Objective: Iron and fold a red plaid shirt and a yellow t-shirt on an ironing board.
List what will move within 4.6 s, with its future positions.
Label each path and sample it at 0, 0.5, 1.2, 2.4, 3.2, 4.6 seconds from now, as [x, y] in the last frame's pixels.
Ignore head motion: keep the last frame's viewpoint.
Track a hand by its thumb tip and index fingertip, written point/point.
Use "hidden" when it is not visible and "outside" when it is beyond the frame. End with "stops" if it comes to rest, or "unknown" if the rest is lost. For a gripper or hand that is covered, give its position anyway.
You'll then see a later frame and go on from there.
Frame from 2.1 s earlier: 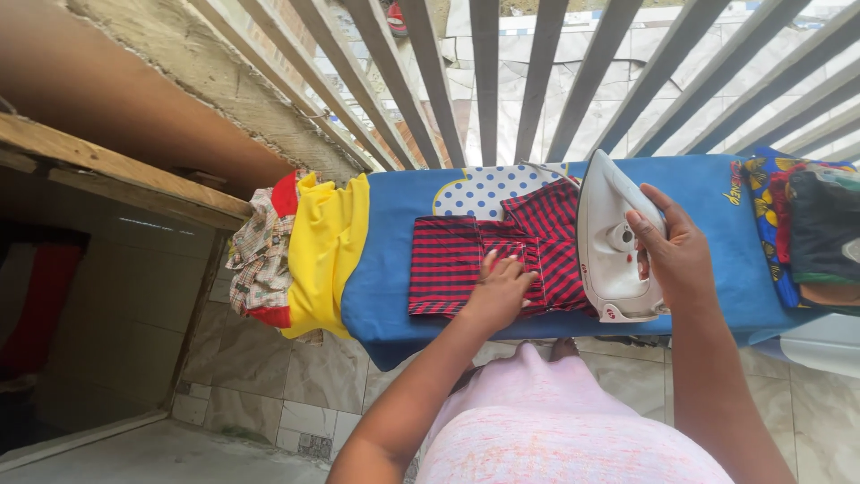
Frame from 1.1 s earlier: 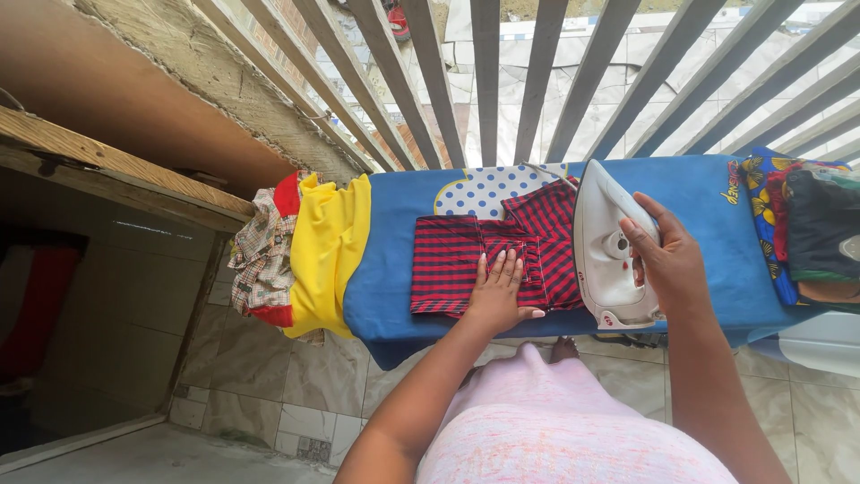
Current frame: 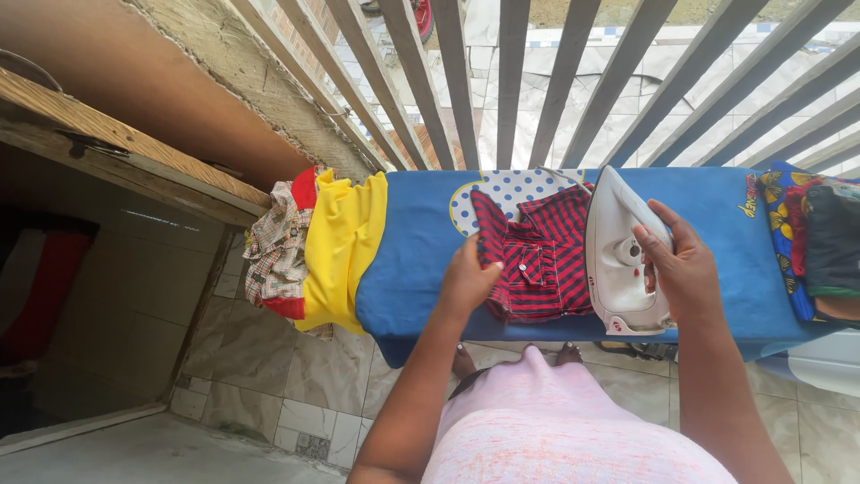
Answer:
red and black plaid shirt: [537, 259] [553, 255] [553, 258] [556, 256] [580, 262] [580, 262]
white clothes iron: [626, 255] [635, 257] [632, 252] [635, 253] [541, 293] [509, 294]
left hand: [500, 263]/[480, 233] [571, 291]/[541, 262] [577, 326]/[588, 286] [556, 316]/[572, 289] [495, 298]/[494, 286] [487, 311]/[480, 307]
right hand: [637, 229]/[648, 206] [651, 233]/[663, 210] [649, 225]/[663, 198] [653, 228]/[665, 203] [542, 266]/[549, 244] [508, 257]/[521, 237]

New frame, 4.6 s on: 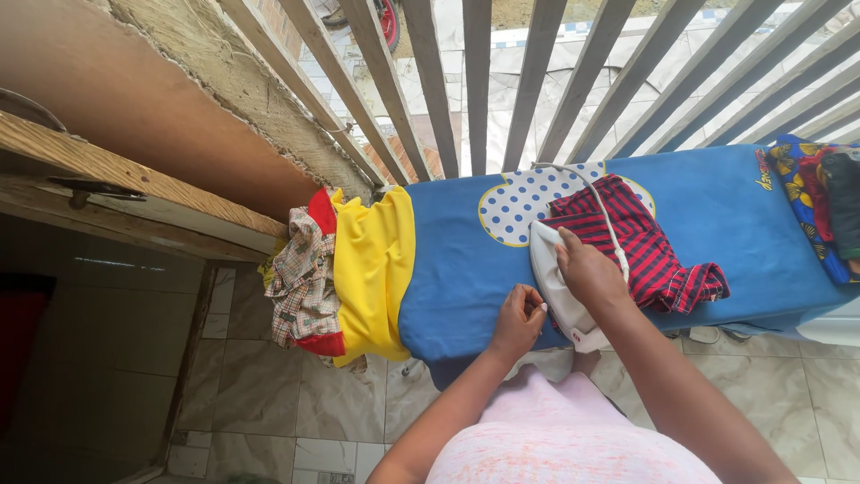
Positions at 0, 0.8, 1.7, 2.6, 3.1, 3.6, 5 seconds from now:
red and black plaid shirt: [632, 249] [622, 238] [634, 235] [612, 247] [596, 249] [600, 256] [607, 250]
white clothes iron: [567, 285] [588, 242] [716, 206] [715, 232] [758, 204] stops
left hand: [544, 306]/[536, 303] [583, 291]/[567, 276] [585, 290]/[577, 277] [635, 269]/[601, 246] [596, 242]/[582, 222] [592, 242]/[573, 212] [554, 236]/[537, 216]
right hand: [559, 248]/[566, 227] [559, 226]/[545, 211] [689, 182]/[675, 167] [729, 199]/[729, 190] [658, 185]/[648, 174] [601, 192]/[607, 174] [601, 227]/[587, 210]

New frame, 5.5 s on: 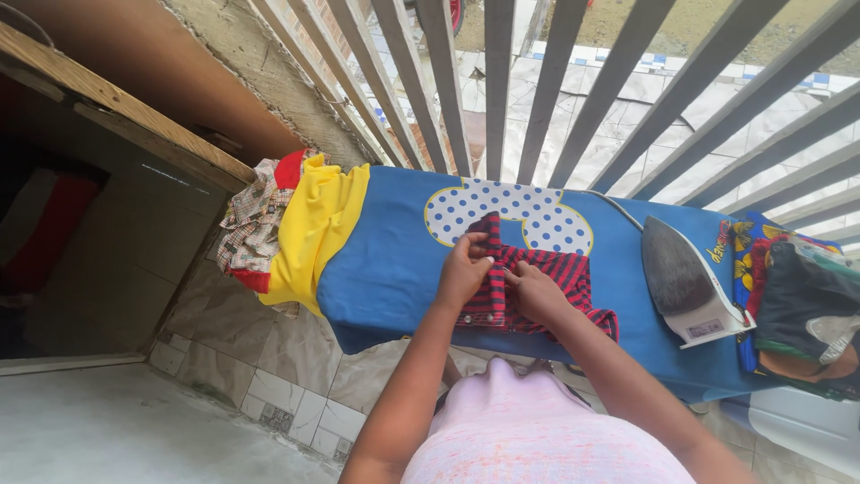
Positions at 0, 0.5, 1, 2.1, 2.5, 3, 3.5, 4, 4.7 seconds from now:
white clothes iron: [687, 282] [687, 282] [675, 289] [622, 298] [590, 270] [616, 288] [602, 273] [604, 285] [623, 281]
left hand: [491, 259]/[486, 237] [517, 273]/[511, 257] [510, 274]/[513, 257] [527, 288]/[523, 258] stops
right hand: [511, 292]/[497, 273] [690, 266]/[686, 246] [698, 276]/[694, 269] [600, 275]/[594, 259] [564, 244]/[559, 230] [594, 283]/[582, 265] [578, 250]/[573, 238] [576, 277]/[568, 262] [614, 241]/[621, 233]

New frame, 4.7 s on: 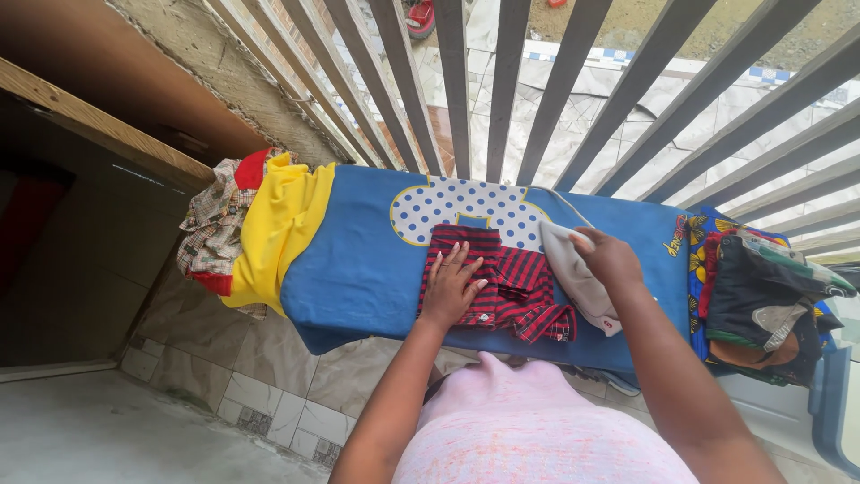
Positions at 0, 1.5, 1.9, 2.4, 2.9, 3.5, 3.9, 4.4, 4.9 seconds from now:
red and black plaid shirt: [497, 285] [464, 284] [448, 274] [445, 266] [387, 238] [407, 249] [426, 256] [441, 277] [440, 274]
white clothes iron: [583, 276] [638, 297] [624, 289] stops
left hand: [484, 283]/[481, 259] [421, 271]/[414, 256] [403, 261]/[397, 248] [408, 250]/[396, 232] [378, 272]/[375, 265] [357, 278]/[358, 277] [392, 284]/[384, 271] [378, 320]/[383, 285] [395, 334]/[389, 277]
right hand: [572, 237]/[581, 228] [662, 282]/[664, 271] [565, 250]/[561, 236] [460, 281]/[452, 268] [449, 287]/[444, 275] [445, 289]/[466, 270] [468, 293]/[483, 283] [495, 316]/[506, 291] [509, 318]/[475, 289]

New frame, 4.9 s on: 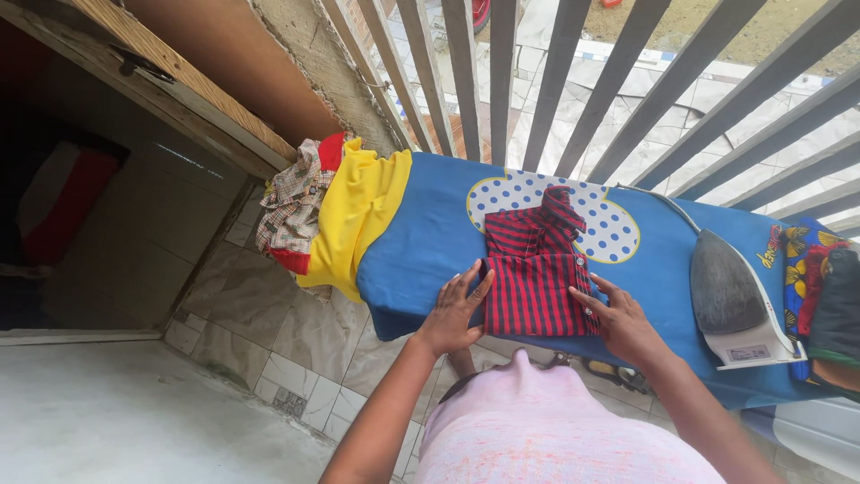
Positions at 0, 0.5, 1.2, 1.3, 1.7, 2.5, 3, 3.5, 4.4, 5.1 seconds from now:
red and black plaid shirt: [536, 272] [541, 267] [543, 263] [543, 260] [547, 247] [545, 279] [542, 280] [537, 278] [530, 280] [525, 284]
white clothes iron: [736, 301] [736, 301] [736, 301] [736, 301] [736, 301] [736, 301] [736, 301] [736, 301] [707, 296] [593, 261]
left hand: [488, 329]/[492, 271] [494, 298]/[512, 283] [504, 301]/[508, 277] [510, 292]/[506, 268] [506, 244]/[506, 238] [484, 300]/[515, 295] [503, 285]/[477, 262] [505, 277]/[493, 250] [503, 284]/[493, 260] [502, 271]/[491, 267]
right hand: [601, 323]/[569, 290] [602, 329]/[580, 286] [590, 321]/[574, 298] [588, 314]/[575, 291] [574, 292]/[589, 251] [604, 327]/[583, 307] [575, 305]/[571, 287] [791, 291]/[794, 285] [718, 277]/[737, 275] [584, 232]/[584, 214]

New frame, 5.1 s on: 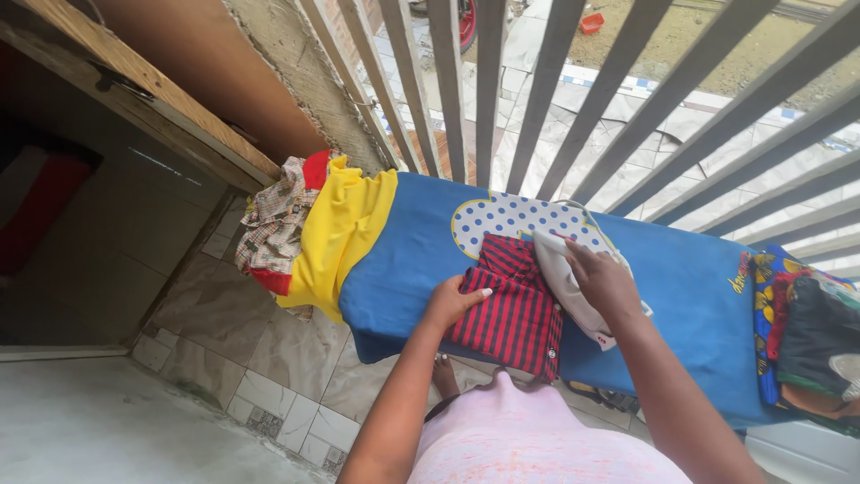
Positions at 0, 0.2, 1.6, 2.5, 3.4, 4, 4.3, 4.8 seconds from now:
red and black plaid shirt: [512, 304] [511, 302] [517, 293] [510, 287] [547, 267] [546, 277] [542, 274] [527, 271]
white clothes iron: [580, 285] [577, 280] [644, 309] [685, 286] [687, 260] [686, 280] [646, 277] [572, 296]
left hand: [489, 290]/[477, 285] [489, 293]/[478, 286] [479, 288]/[458, 263] [556, 299]/[509, 272] [516, 265]/[514, 261] [522, 286]/[492, 268] stops
right hand: [571, 254]/[571, 236] [570, 249]/[570, 233] [652, 274]/[661, 260] [526, 326]/[534, 304] [704, 263]/[729, 244] [692, 278]/[706, 254] [659, 277]/[672, 255] [565, 271]/[566, 250]

